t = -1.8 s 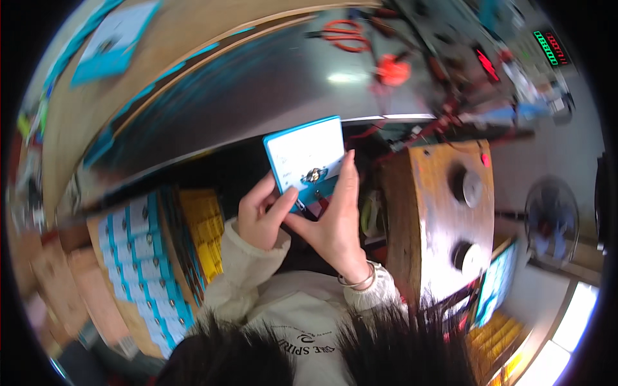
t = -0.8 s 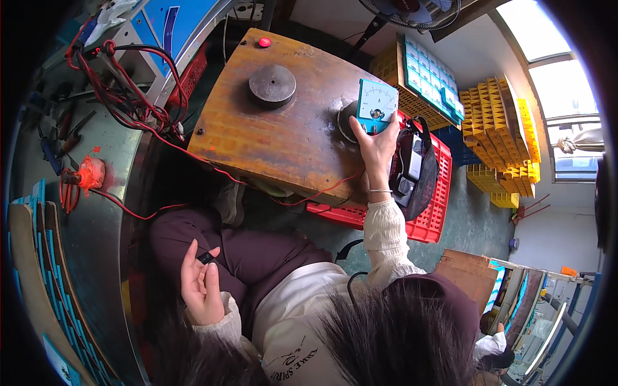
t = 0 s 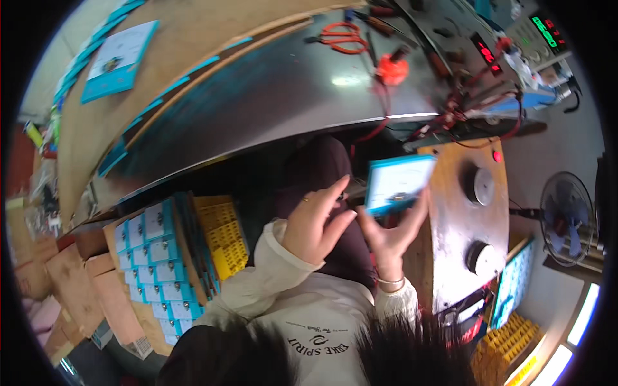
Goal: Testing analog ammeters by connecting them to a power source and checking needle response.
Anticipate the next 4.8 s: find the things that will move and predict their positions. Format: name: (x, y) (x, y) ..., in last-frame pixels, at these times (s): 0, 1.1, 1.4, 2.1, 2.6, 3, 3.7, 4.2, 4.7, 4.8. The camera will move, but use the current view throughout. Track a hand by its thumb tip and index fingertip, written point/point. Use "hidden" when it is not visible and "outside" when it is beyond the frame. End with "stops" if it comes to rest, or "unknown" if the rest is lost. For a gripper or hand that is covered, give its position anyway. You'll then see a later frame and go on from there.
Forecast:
blue and white analog ammeter: (399, 185) (295, 178) (293, 179) (295, 176) (126, 247) (127, 324) hidden hidden hidden hidden
blue and white analog ammeter: (118, 61) (118, 61) (118, 61) (118, 61) (118, 61) (118, 61) (118, 61) (181, 94) (260, 155) (265, 156)
red alligator clip lead: hidden (320, 220) (321, 220) (335, 223) (301, 227) (308, 212) (322, 211) (341, 229) (287, 232) (282, 229)
black alligator clip lead: hidden (298, 229) (297, 230) (302, 231) hidden hidden hidden hidden (267, 216) (264, 215)
left hand: (349, 216)/(346, 181) (284, 206)/(276, 175) (282, 206)/(272, 174) (282, 204)/(270, 171) (138, 261)/(136, 261) (135, 329)/(136, 331) (38, 199)/(35, 186) (145, 163)/(127, 144) (231, 191)/(238, 169) (238, 194)/(243, 172)
right hand: (361, 209)/(424, 185) (312, 225)/(321, 219) (313, 224)/(322, 218) (329, 228)/(337, 223) (292, 235)/(294, 224) (294, 214)/(304, 205) (313, 213)/(318, 203) (332, 231)/(340, 222) (271, 227)/(276, 220) (271, 226)/(274, 218)

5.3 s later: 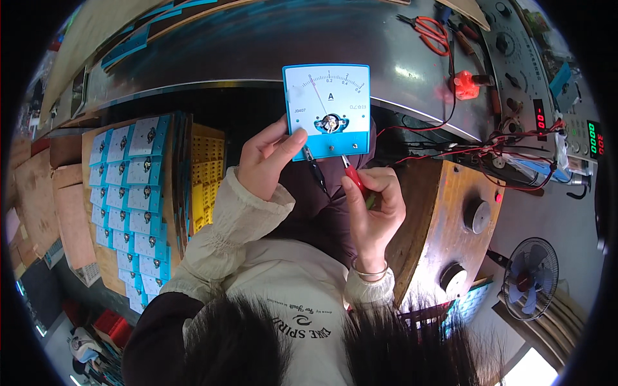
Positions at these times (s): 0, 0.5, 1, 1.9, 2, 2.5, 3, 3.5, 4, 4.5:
blue and white analog ammeter: (328, 111) (356, 127) (478, 276) (474, 293) (475, 291) (474, 291) (475, 275) (331, 125) (330, 134) (350, 142)
red alligator clip lead: (352, 176) (365, 184) hidden hidden hidden hidden hidden (340, 175) (336, 178) (358, 191)
black alligator clip lead: (317, 174) (342, 180) hidden hidden hidden hidden hidden (322, 183) (317, 189) (336, 196)
left hand: (304, 134)/(308, 114) (334, 152)/(340, 132) (389, 204)/(394, 178) (392, 227)/(402, 205) (393, 229)/(403, 206) (395, 225)/(400, 203) (383, 207)/(396, 184) (313, 156)/(306, 113) (310, 155)/(304, 119) (334, 162)/(328, 127)
right hand: (344, 180)/(361, 180) (342, 186)/(414, 155) (465, 268)/(478, 290) (466, 283)/(472, 308) (466, 282)/(473, 307) (466, 282)/(475, 305) (462, 265)/(482, 286) (330, 177)/(353, 153) (336, 184)/(337, 183) (351, 196)/(362, 192)

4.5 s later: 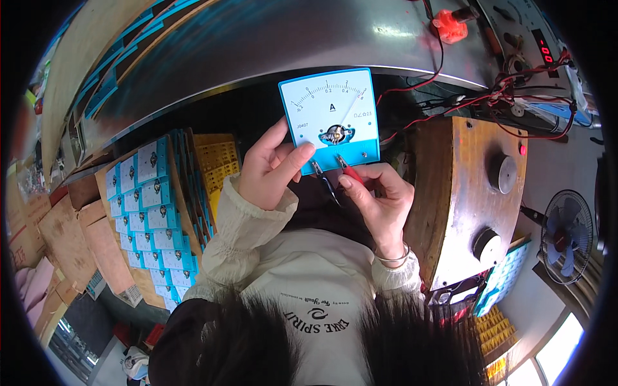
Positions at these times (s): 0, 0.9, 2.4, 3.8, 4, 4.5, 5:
blue and white analog ammeter: hidden hidden hidden hidden outside (41, 110) (281, 91)
red alligator clip lead: (350, 172) (358, 179) (364, 153) (390, 165) (375, 164) (347, 167) (328, 184)
black alligator clip lead: (324, 182) (333, 189) hidden hidden hidden (331, 153) (307, 165)
left hand: (311, 147)/(302, 111) (317, 153)/(306, 113) (150, 282)/(149, 282) unknown
right hand: (342, 179)/(354, 172) (351, 186)/(365, 178) (351, 154)/(357, 149) (383, 163)/(391, 159) (365, 162)/(373, 155) (331, 163)/(343, 154) (305, 177)/(314, 166)

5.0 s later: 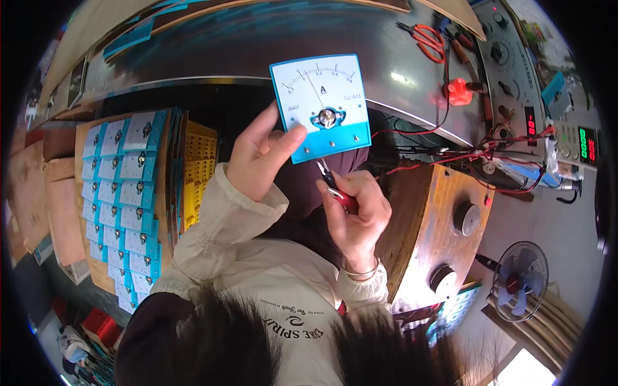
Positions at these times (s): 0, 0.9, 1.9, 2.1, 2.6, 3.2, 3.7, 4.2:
blue and white analog ammeter: (322, 107) (351, 125) (462, 292) (462, 295) (462, 297) (462, 295) (463, 290) (342, 140)
red alligator clip lead: (343, 198) (359, 175) hidden hidden hidden hidden hidden (348, 187)
black alligator clip lead: (328, 178) (344, 182) hidden hidden hidden hidden hidden (331, 187)
left hand: (302, 129)/(299, 95) (337, 145)/(334, 114) (384, 216)/(397, 190) (397, 225)/(409, 199) (389, 246)/(400, 221) (382, 246)/(396, 225) (381, 231)/(398, 209) (320, 167)/(319, 140)
right hand: (322, 187)/(337, 180) (350, 180)/(364, 181) (454, 281)/(462, 305) (455, 285)/(461, 308) (455, 288)/(462, 310) (453, 288)/(464, 308) (454, 282)/(464, 299) (317, 180)/(397, 146)

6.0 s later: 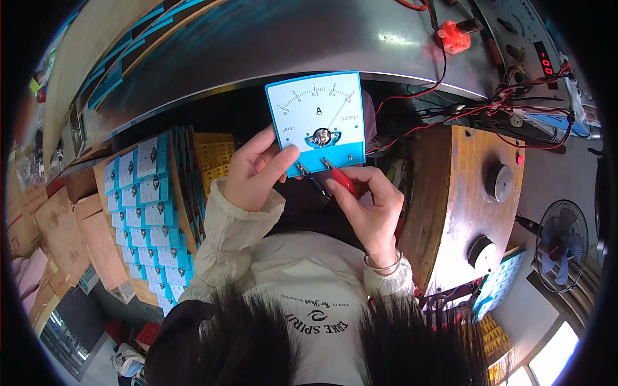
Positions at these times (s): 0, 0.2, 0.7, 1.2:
blue and white analog ammeter: (317, 123) (318, 121) (340, 125) (121, 175)
red alligator clip lead: (340, 178) (341, 177) (359, 183) (322, 175)
black alligator clip lead: (314, 182) (316, 182) (334, 188) hidden
left hand: (294, 152)/(292, 117) (295, 153)/(293, 117) (314, 152)/(312, 118) (137, 199)/(133, 199)
right hand: (332, 184)/(344, 174) (334, 183)/(346, 174) (355, 188)/(368, 183) (306, 178)/(312, 169)

